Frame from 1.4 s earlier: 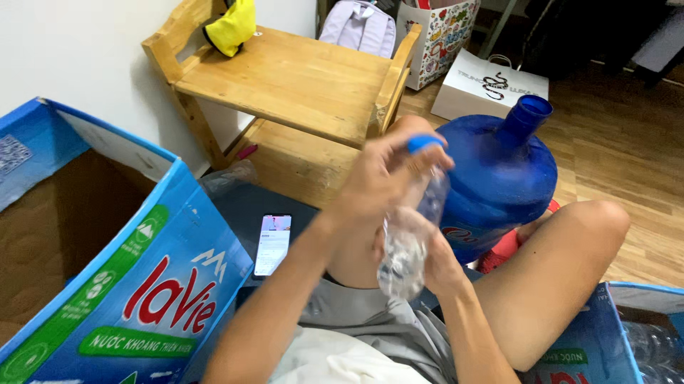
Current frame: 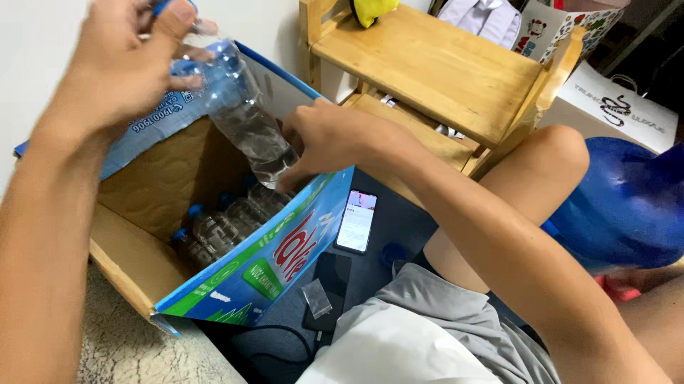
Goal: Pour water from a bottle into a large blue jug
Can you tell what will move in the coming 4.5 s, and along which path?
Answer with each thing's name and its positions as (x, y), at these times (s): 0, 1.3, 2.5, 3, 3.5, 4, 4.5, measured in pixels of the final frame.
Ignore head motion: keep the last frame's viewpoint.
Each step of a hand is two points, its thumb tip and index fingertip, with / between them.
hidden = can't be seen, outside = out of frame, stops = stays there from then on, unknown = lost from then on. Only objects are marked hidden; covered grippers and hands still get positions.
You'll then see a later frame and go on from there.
clear plastic bottle with blue cap: (242, 115) (309, 219) (303, 228) (303, 228) hidden hidden hidden
blue LaVie cardboard box: (219, 203) (222, 211) (211, 218) (209, 205) (225, 199) (225, 199) hidden
left hand: (189, 9)/(194, 10) (266, 188)/(266, 186) (203, 256)/(220, 243) (260, 242)/(238, 220) (313, 120)/(304, 110) (520, 122)/(515, 87) outside
right hand: (277, 191)/(305, 161) (340, 240)/(353, 210) (325, 229)/(334, 208) (309, 207)/(332, 199) (318, 166)/(319, 156) (677, 171)/(656, 172) outside

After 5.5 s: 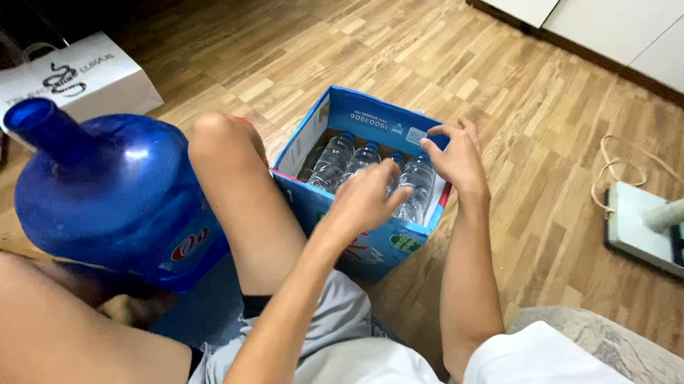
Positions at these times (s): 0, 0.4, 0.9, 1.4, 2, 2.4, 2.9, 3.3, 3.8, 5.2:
clear plastic water bottle: (414, 192) (414, 192) (407, 187) (351, 130) (143, 130) (132, 122) (115, 130) (101, 66) (103, 71) (115, 89)
small blue bottle cap: (424, 159) (408, 134) (384, 97) (354, 52) (84, 25) (58, 38) (18, 37) outside outside outside
left hand: (407, 190)/(398, 176) (427, 200)/(401, 179) (428, 172)/(395, 173) (362, 141)/(337, 120) (146, 203)/(47, 149) outside (9, 36)/(19, 6) outside outside outside
right hand: (421, 142)/(428, 131) (427, 131)/(426, 130) (422, 113)/(424, 126) (405, 99)/(409, 104) (118, 179)/(121, 145) (105, 187)/(83, 145) (101, 196)/(68, 156) (59, 118)/(58, 72) (78, 112)/(80, 79) (100, 128)/(98, 85)

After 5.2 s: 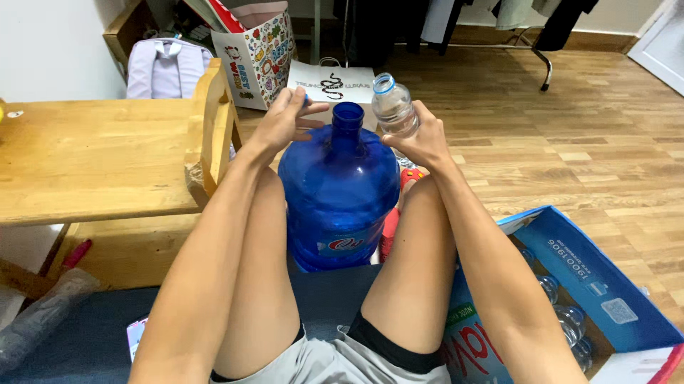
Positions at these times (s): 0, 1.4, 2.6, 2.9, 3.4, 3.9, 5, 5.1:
clear plastic water bottle: (398, 117) (406, 112) (408, 108) (410, 106) (414, 106) (415, 105) stops
left hand: (303, 87)/(312, 103) (311, 95)/(316, 115) (310, 95)/(311, 114) (312, 95)/(314, 113) (312, 96)/(309, 116) stops
right hand: (382, 138)/(399, 113) (396, 134)/(406, 97) (400, 130)/(408, 89) (402, 127)/(408, 87) (404, 122)/(408, 86) (404, 125)/(409, 86) stops

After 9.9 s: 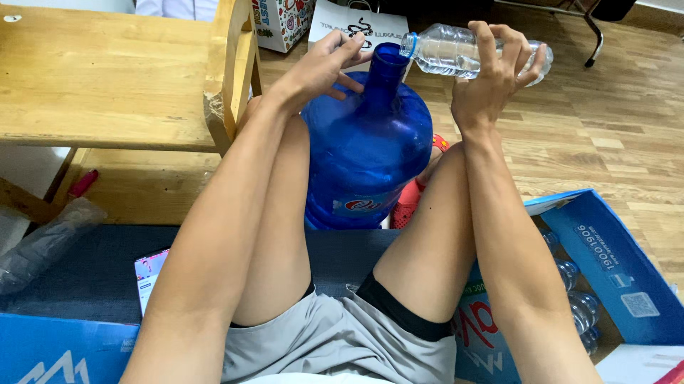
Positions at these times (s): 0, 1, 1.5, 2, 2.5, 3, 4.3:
clear plastic water bottle: (478, 53) (453, 64) (453, 64) (378, 207) (367, 207) (368, 201) (354, 234)
small blue bottle cap: hidden hidden outside (389, 146) (383, 139) (377, 134) (362, 106)
left hand: (362, 34)/(348, 58) (362, 35)/(349, 58) outside (386, 140)/(414, 131) (372, 136)/(392, 127) (401, 138)/(395, 106) (356, 96)/(385, 104)
right hand: (462, 69)/(468, 27) (432, 90)/(459, 47) (420, 88)/(440, 58) (351, 238)/(355, 193) (330, 226)/(346, 189) (333, 222)/(347, 180) (402, 236)/(312, 241)

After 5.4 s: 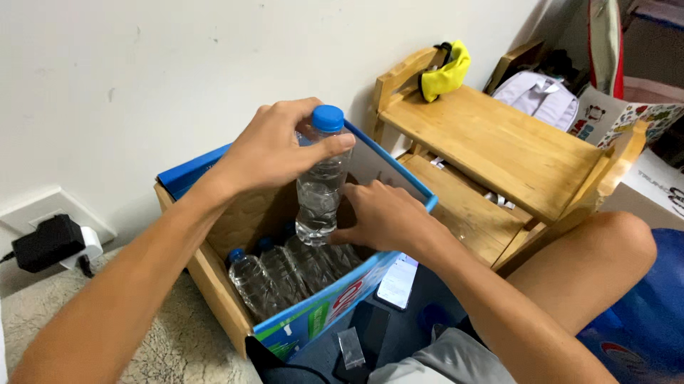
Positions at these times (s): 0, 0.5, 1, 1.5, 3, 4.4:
clear plastic water bottle: (322, 179) (354, 224) (345, 240) (334, 244) hidden hidden
small blue bottle cap: (328, 117) (350, 168) hidden hidden hidden hidden
blue LaVie cardboard box: (294, 245) (315, 258) (309, 243) (301, 240) (348, 255) hidden
left hand: (352, 143)/(332, 135) (369, 184)/(360, 170) (355, 200)/(336, 193) (320, 214)/(329, 201) (464, 120)/(458, 117) outside
right hand: (325, 241)/(351, 206) (374, 290)/(395, 265) (364, 272)/(389, 259) (360, 256)/(385, 246) (550, 203)/(557, 194) outside

